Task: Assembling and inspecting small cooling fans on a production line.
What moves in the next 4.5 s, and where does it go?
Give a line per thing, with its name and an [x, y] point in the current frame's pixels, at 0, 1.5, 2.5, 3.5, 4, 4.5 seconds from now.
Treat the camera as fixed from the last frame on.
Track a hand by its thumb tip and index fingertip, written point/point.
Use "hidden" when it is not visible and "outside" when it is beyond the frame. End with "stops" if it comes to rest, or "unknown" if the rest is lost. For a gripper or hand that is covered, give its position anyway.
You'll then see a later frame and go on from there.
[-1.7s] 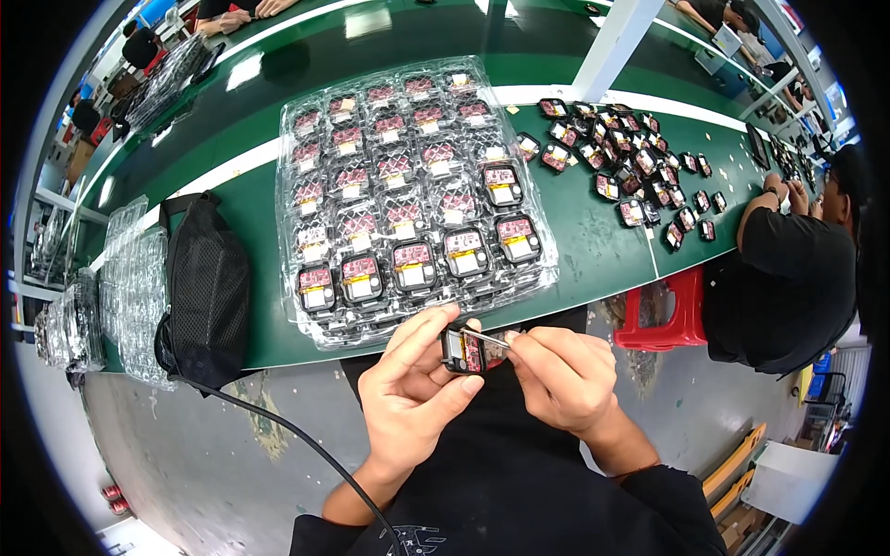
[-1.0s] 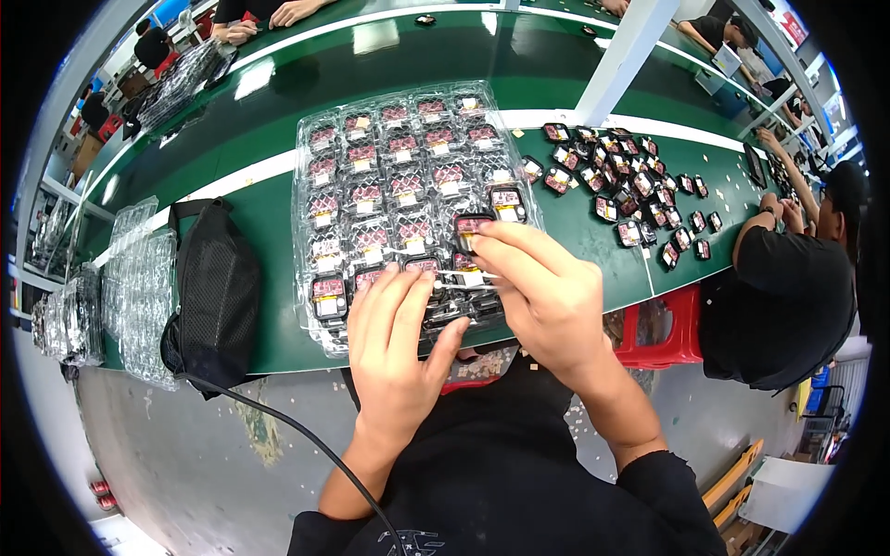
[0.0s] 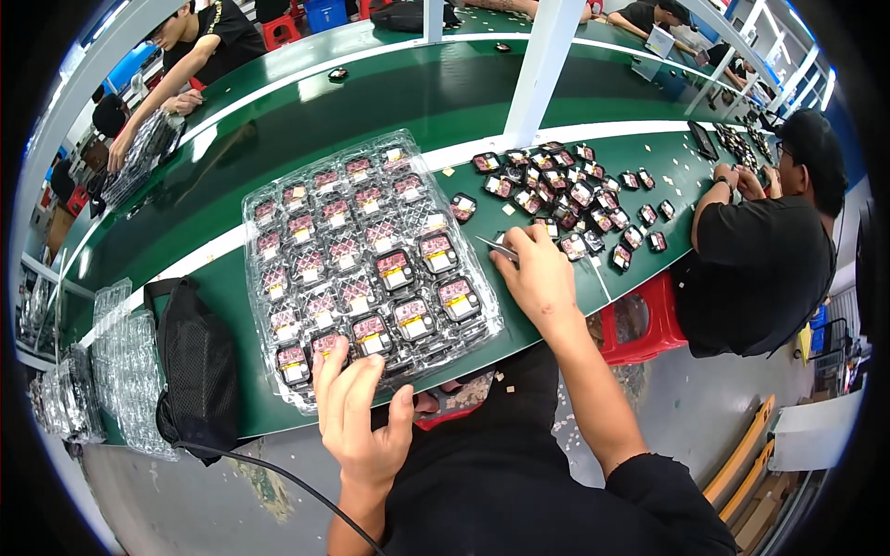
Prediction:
metal tweezers: [496, 246] [440, 385] [440, 382] [435, 387] [439, 392] [443, 388]
left hand: [401, 383]/[375, 357] [394, 421]/[399, 368] [388, 409]/[399, 368] [386, 408]/[400, 370] [383, 408]/[407, 370] [389, 415]/[397, 370]
right hand: [496, 257]/[509, 245] [461, 391]/[460, 375] [460, 388]/[462, 374] [467, 396]/[459, 381] [464, 398]/[458, 385] [464, 394]/[463, 378]

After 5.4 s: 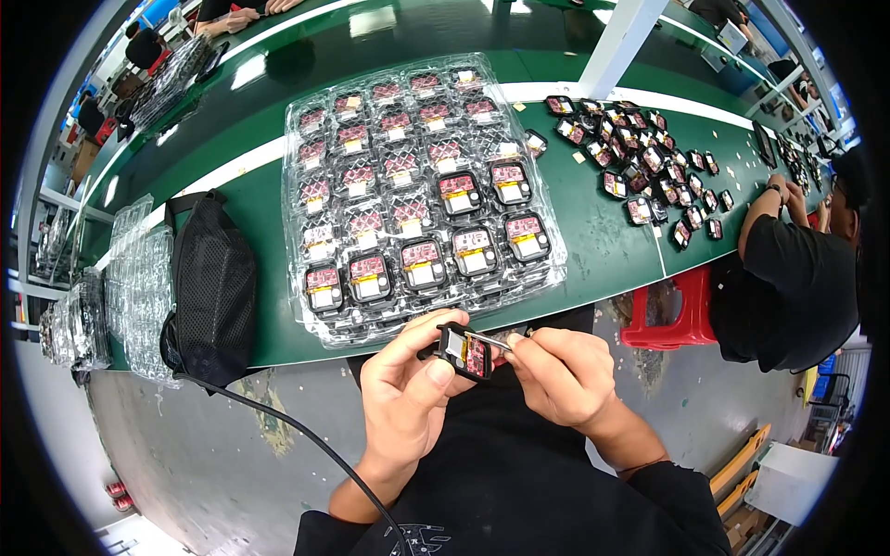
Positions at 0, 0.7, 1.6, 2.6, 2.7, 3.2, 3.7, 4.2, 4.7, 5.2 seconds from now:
metal tweezers: [492, 342] [507, 339] [593, 183] [601, 271] [613, 332] [551, 482] [509, 401] [491, 358] [481, 337] [481, 340]
small black module with red circuit board: [466, 352] [435, 293] [409, 205] stops
small black module with red circuit board: hidden hidden hidden [595, 242] [594, 298] [513, 471] [487, 436] [468, 387] [455, 361] [449, 361]
left hand: [436, 361]/[452, 313] [457, 335]/[407, 295] [421, 315]/[404, 283] [478, 431]/[481, 419] [479, 431]/[484, 413] [480, 486]/[503, 422] [468, 462]/[463, 382] [450, 409]/[446, 339] [439, 385]/[436, 321] [442, 391]/[436, 321]
right hand: [510, 351]/[517, 340] [459, 316]/[461, 287] [612, 207]/[614, 179] [586, 266]/[615, 246] [577, 321]/[615, 297] [515, 485]/[545, 447] [533, 405]/[541, 398] [515, 365]/[519, 354] [507, 343]/[504, 328] [501, 348]/[501, 332]

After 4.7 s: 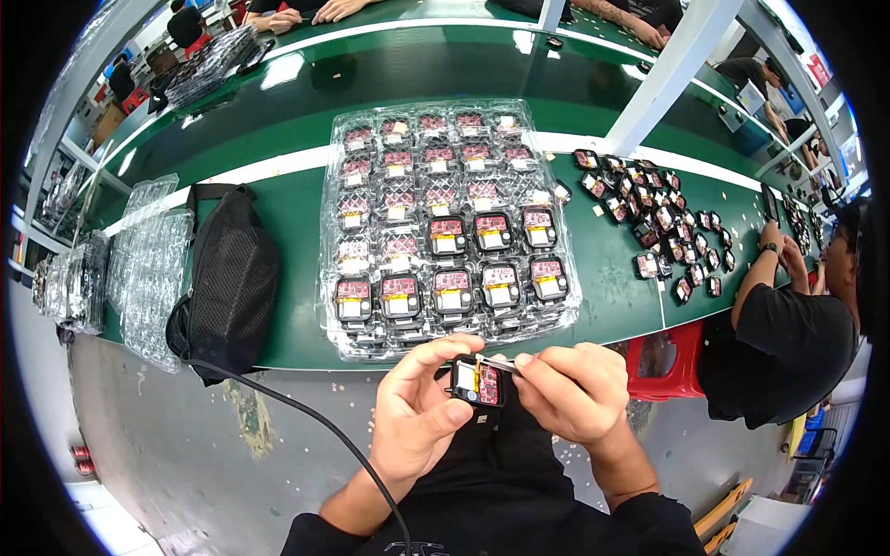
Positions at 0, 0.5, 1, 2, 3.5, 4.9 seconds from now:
metal tweezers: [499, 364] [498, 368] [496, 369] [434, 303] hidden [483, 371]
small black module with red circuit board: [478, 382] [474, 382] [473, 382] [422, 258] [396, 239] [396, 239]
small black module with red circuit board: [647, 265] [647, 265] [647, 265] [647, 265] [635, 270] [460, 387]
left hand: [460, 403]/[459, 345] [463, 409]/[459, 345] [467, 407]/[459, 347] [423, 349]/[373, 316] [495, 395]/[496, 380] [469, 421]/[446, 352]
right hand: [521, 373]/[523, 358] [514, 377]/[519, 362] [513, 376]/[517, 365] [441, 288]/[432, 269] [628, 290]/[641, 288] [498, 379]/[505, 370]

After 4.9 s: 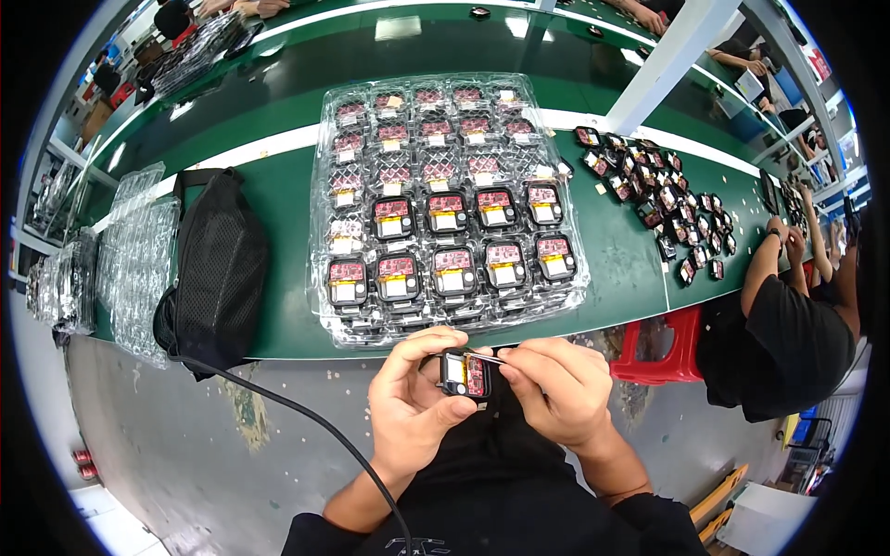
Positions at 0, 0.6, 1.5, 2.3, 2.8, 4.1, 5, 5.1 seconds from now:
metal tweezers: [487, 357] [484, 361] [482, 369] [528, 271] [555, 205] hidden [498, 370] [497, 373]
small black module with red circuit board: [464, 375] [463, 373] [452, 381] [343, 219] stops
small black module with red circuit board: hidden hidden hidden hidden hidden [508, 391] [482, 382] [480, 382]
left hand: [475, 411]/[448, 338] [474, 402]/[447, 338] [474, 411]/[441, 348] [383, 380]/[336, 362] [386, 394]/[369, 381] [516, 429]/[498, 348] [483, 409]/[466, 341] [480, 409]/[466, 340]
right hand: [502, 365]/[511, 355] [497, 367]/[507, 355] [501, 375]/[499, 359] [375, 247]/[364, 235] [548, 212]/[534, 165] [498, 419]/[537, 385] [515, 383]/[518, 362] [513, 386]/[517, 364]

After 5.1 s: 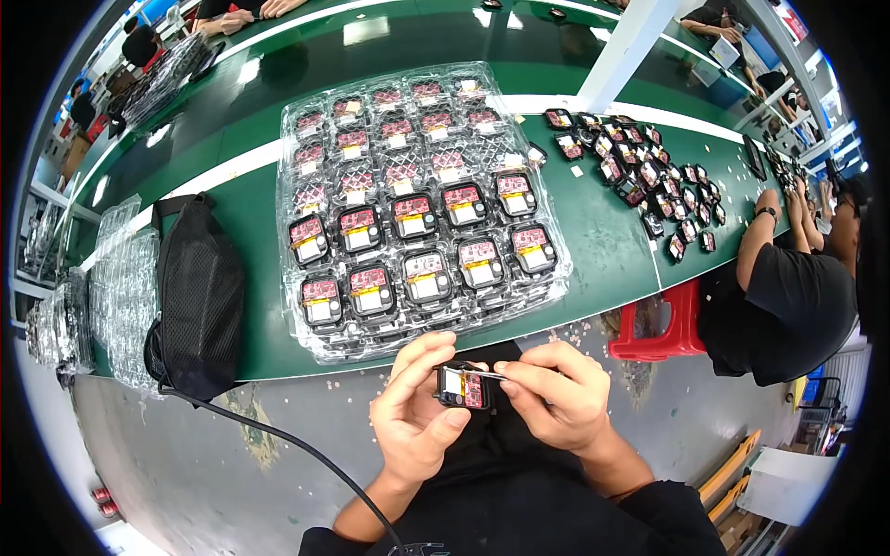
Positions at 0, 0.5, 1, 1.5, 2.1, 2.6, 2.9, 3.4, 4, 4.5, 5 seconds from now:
metal tweezers: [484, 374] [478, 370] [479, 420] [412, 275] [373, 195] [556, 150] [557, 186] [554, 249] [535, 386] [494, 362] [492, 364]
small black module with red circuit board: [463, 388] [463, 384] [451, 383] [384, 257] [358, 174] [349, 172] stops
small black module with red circuit board: [535, 154] [535, 154] [535, 154] [535, 154] [535, 154] [535, 154] [554, 193] [595, 220] [483, 391] [467, 377] [466, 384]
left hand: [468, 415]/[447, 344] [472, 408]/[447, 342] [469, 402]/[435, 359] [424, 391]/[354, 365] [433, 395]/[397, 374] [423, 411]/[395, 387] [436, 412]/[415, 393] [495, 417]/[486, 376] [454, 424]/[478, 337] [466, 408]/[449, 335] [482, 418]/[454, 348]
right hand: [502, 386]/[502, 364] [499, 382]/[494, 363] [463, 430]/[459, 387] [417, 275]/[410, 251] [402, 193]/[387, 184] [550, 156]/[550, 145] [549, 203]/[559, 185] [590, 248]/[604, 226] [516, 425]/[531, 344] [520, 371]/[526, 363] [510, 373]/[514, 360]

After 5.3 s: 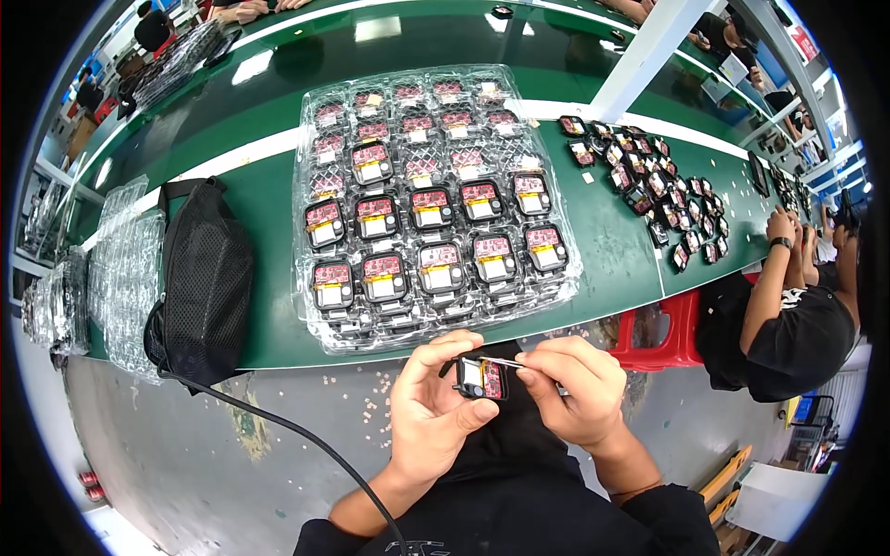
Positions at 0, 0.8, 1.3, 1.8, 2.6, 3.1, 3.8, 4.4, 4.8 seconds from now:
metal tweezers: [502, 361] [503, 361] [494, 365] [493, 368] [493, 372] [489, 368] [492, 372] [580, 342] [592, 336]
small black module with red circuit board: [481, 378] [485, 378] [475, 380] [474, 383] [470, 386] [473, 382] [459, 384] [316, 185] [326, 177]
left hand: [497, 412]/[466, 343] [504, 411]/[472, 341] [492, 409]/[462, 342] [488, 408]/[460, 344] [490, 416]/[458, 348] [490, 412]/[459, 346] [480, 415]/[440, 349] [329, 186]/[308, 173] [363, 204]/[322, 169]
right hand: [518, 369]/[525, 358] [519, 369]/[526, 358] [511, 378]/[518, 360] [511, 374]/[517, 365] [508, 378]/[519, 369] [506, 376]/[511, 367] [504, 379]/[512, 366] [567, 338]/[575, 326] [584, 330]/[590, 319]

